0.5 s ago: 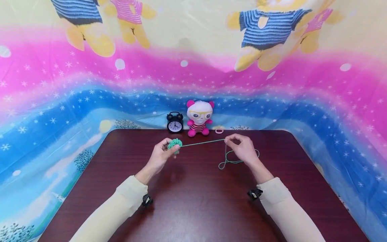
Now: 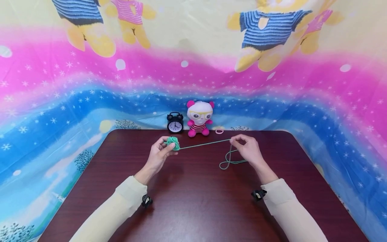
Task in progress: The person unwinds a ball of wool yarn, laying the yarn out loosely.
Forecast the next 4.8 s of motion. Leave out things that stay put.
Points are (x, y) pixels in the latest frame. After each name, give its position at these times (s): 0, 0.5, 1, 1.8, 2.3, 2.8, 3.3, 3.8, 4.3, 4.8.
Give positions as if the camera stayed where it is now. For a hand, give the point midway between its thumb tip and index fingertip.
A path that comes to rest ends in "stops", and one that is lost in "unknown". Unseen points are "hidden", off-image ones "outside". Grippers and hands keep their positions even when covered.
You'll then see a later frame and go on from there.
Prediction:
green ball of yarn: (174, 143) (174, 147) (177, 153) (171, 148) (174, 149) (176, 147) (179, 146) (179, 147) (181, 148) (183, 151)
left hand: (176, 142) (179, 146) (183, 151) (176, 146) (177, 147) (180, 148) (181, 148) (182, 149) (183, 149) (185, 151)
right hand: (232, 140) (241, 137) (250, 134) (270, 133) (267, 142) (260, 156) (255, 154) (241, 151) (225, 153) (210, 157)

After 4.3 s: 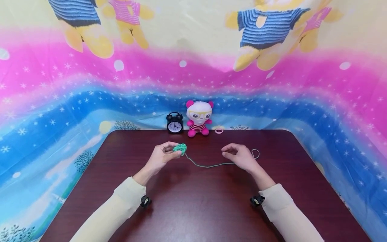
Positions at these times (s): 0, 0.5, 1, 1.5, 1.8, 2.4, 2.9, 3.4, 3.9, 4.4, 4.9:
left hand: (183, 150) (185, 152) (186, 154) (187, 154) (187, 155) (185, 155) (186, 154) (188, 156) (185, 155) (182, 151) (182, 151)
right hand: (224, 153) (210, 157) (199, 161) (193, 163) (192, 163) (198, 157) (208, 149) (216, 141) (227, 135) (240, 133) (249, 130)

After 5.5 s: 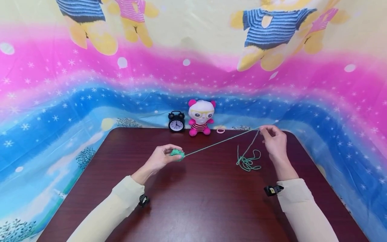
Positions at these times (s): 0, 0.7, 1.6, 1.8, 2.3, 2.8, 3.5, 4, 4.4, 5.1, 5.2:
right hand: (263, 127) (273, 126) (261, 146) (260, 148) (257, 148) (243, 148) (223, 151) (208, 155) (200, 158) (193, 160) (193, 160)

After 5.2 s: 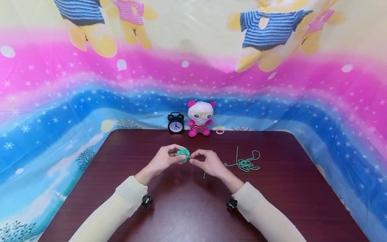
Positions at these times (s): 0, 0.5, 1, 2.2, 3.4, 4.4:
green ball of yarn: (184, 155) (180, 155) (182, 156) (178, 156) (237, 162) (236, 162)
left hand: (187, 154) (185, 155) (187, 156) (185, 157) (186, 161) (196, 159)
right hand: (192, 160) (199, 155) (212, 142) (242, 131) (243, 130) (248, 130)

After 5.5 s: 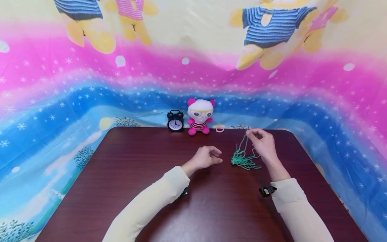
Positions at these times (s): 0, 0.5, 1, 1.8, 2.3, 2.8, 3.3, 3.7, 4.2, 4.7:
green ball of yarn: (237, 160) (237, 160) (238, 159) (237, 159) (232, 160) (221, 160) (207, 155) (200, 152) (189, 153) (182, 152)
left hand: (224, 158) (231, 159) (235, 160) (235, 162) (230, 161) (221, 157) (212, 154) (207, 149) (195, 153) (188, 152)
right hand: (249, 132) (247, 133) (247, 134) (247, 134) (248, 133) (248, 133) (250, 133) (256, 132) (261, 131) (268, 131)

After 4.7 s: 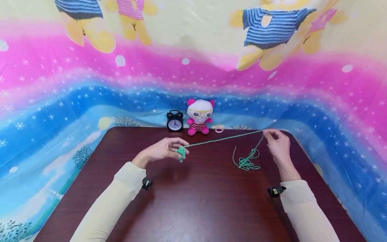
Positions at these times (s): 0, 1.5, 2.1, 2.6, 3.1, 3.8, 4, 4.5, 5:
green ball of yarn: (181, 153) (180, 142) (181, 144) (184, 145) (186, 147) (183, 149) (181, 150) (180, 149) (176, 148)
left hand: (187, 152) (184, 141) (185, 143) (187, 145) (188, 146) (189, 149) (189, 152) (184, 152) (183, 151)
right hand: (267, 131) (241, 148) (218, 149) (206, 151) (197, 153) (202, 148) (209, 141) (223, 133) (241, 128)

